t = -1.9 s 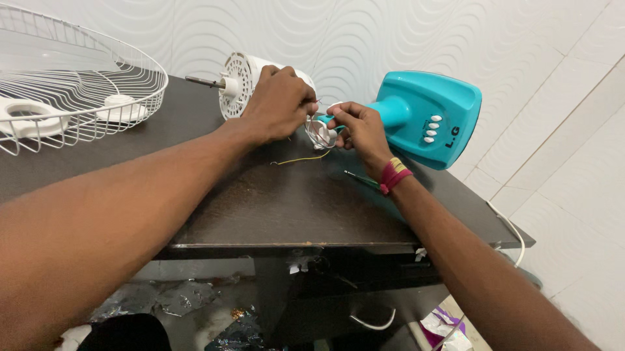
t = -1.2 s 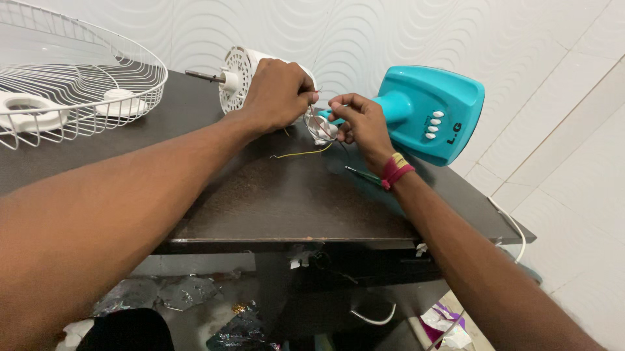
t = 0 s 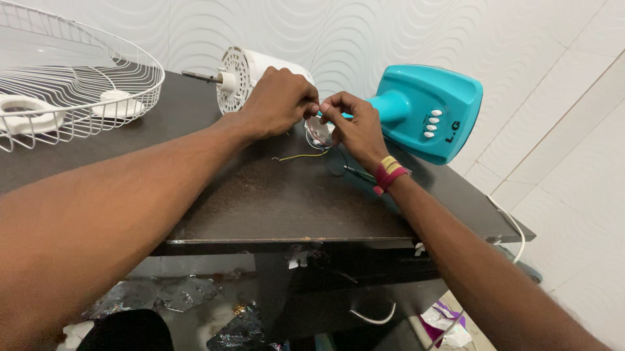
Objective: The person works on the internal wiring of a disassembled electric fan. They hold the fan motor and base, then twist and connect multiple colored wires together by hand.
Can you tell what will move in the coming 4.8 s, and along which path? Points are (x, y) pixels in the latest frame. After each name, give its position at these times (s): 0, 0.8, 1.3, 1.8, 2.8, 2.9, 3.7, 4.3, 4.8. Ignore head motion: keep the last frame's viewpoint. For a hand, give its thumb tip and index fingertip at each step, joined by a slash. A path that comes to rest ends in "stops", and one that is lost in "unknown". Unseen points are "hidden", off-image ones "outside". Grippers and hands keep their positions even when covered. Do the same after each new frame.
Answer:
right hand: (323, 105)/(322, 110) (328, 111)/(322, 121) (320, 112)/(329, 102) (322, 107)/(327, 108) (328, 109)/(333, 101) (319, 114)/(327, 102) (319, 108)/(327, 108) (321, 106)/(327, 110) (327, 113)/(324, 123)

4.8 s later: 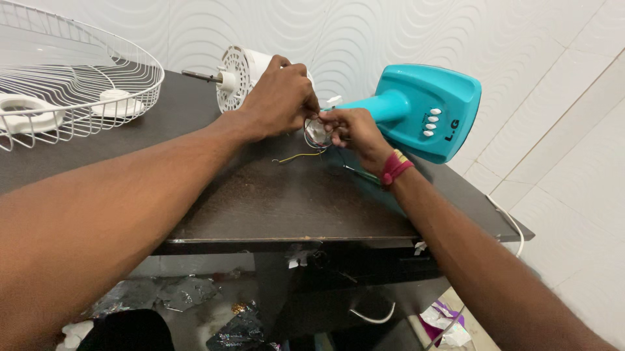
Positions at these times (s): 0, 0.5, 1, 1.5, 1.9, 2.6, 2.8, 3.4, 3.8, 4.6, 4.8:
right hand: (326, 112)/(323, 123) (328, 105)/(322, 117) (322, 108)/(326, 102) (321, 109)/(327, 108) (326, 111)/(319, 118) (327, 111)/(331, 101) (321, 111)/(327, 103) (325, 109)/(325, 113) (329, 109)/(327, 118) (319, 114)/(325, 96) (319, 107)/(325, 95)

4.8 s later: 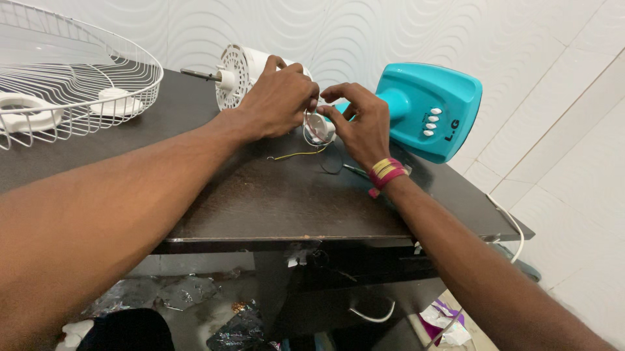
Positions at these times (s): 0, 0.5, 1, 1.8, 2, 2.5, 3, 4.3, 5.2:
thin black wire: (330, 171) (330, 171) (330, 171) (330, 171) (330, 171) (330, 171) (330, 171) hidden (359, 126)
left hand: (307, 112)/(305, 110) (316, 115)/(305, 109) (317, 111)/(307, 106) (310, 102)/(309, 106) (316, 106)/(311, 105) (315, 106)/(310, 105) (314, 111)/(312, 108) (286, 76)/(286, 79) (284, 124)/(290, 117)
right hand: (318, 107)/(325, 95) (317, 107)/(327, 102) (323, 105)/(327, 104) (333, 98)/(323, 122) (322, 106)/(324, 105) (318, 106)/(328, 105) (325, 108)/(327, 110) (309, 167)/(310, 153) (376, 84)/(371, 79)

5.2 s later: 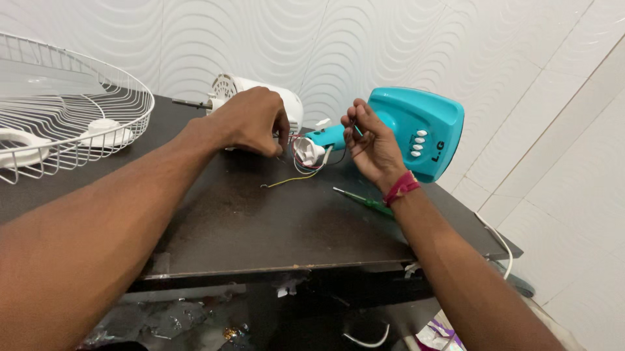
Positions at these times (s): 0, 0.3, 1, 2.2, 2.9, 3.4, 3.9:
bundle of thin colored fan wires: (301, 159) (300, 154) (308, 153) (303, 143) stops
thin black wire: (343, 154) (347, 156) (338, 139) (322, 143) (320, 148) stops
left hand: (273, 149)/(279, 142) (293, 140)/(287, 136) (330, 122)/(333, 135) (312, 114)/(315, 128) (314, 120)/(317, 129) (318, 122)/(321, 126) (311, 120)/(315, 128)
right hand: (362, 109)/(357, 104) (372, 101)/(366, 94) (367, 103)/(361, 93) (343, 109)/(333, 107) (328, 115)/(320, 122) (328, 114)/(325, 133) (354, 102)/(334, 114)

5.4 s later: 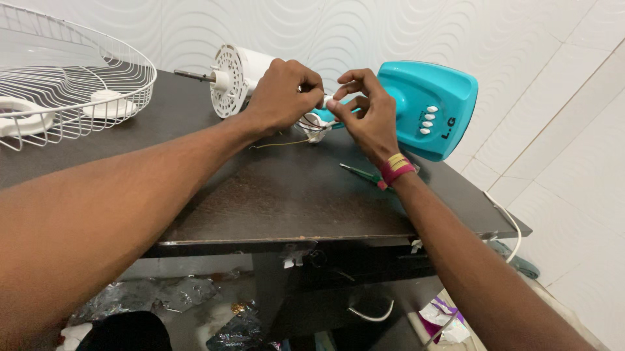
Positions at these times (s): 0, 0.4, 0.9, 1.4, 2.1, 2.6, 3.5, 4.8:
bundle of thin colored fan wires: (313, 119) (314, 119) (314, 120) (313, 120) (315, 120) (314, 120) (304, 122) (308, 136)
thin black wire: (328, 124) (328, 124) (329, 124) (329, 123) (330, 123) (331, 123) (325, 104) (326, 167)
left hand: (317, 91)/(320, 96) (318, 92)/(321, 98) (319, 97)/(317, 102) (318, 92)/(320, 99) (318, 97)/(320, 104) (319, 99)/(320, 99) (314, 60)/(313, 83) (271, 132)/(286, 118)
right hand: (330, 102)/(342, 84) (330, 98)/(329, 98) (338, 93)/(332, 106) (346, 87)/(342, 84) (335, 92)/(327, 101) (361, 75)/(344, 103) (349, 85)/(341, 96) (380, 71)/(339, 85)

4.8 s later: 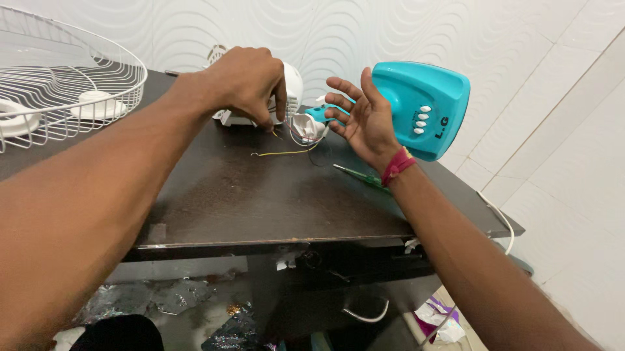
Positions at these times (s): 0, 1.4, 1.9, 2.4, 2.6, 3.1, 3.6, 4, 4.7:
bundle of thin colored fan wires: (300, 136) (297, 131) (292, 133) stops
left hand: (262, 131)/(277, 117) (294, 113)/(287, 107) (294, 82)/(287, 77) (297, 89)/(287, 83) (297, 92)/(290, 89) (299, 97)/(289, 91) (299, 100)/(290, 94) (299, 97)/(290, 93) (297, 105)/(293, 100)
right hand: (371, 69)/(330, 84) (304, 109)/(301, 103) (296, 116)/(297, 102) (305, 103)/(315, 82) (301, 101)/(307, 78) (303, 96)/(306, 91) (307, 92)/(310, 97) (324, 87)/(329, 93) (310, 100)/(313, 102)

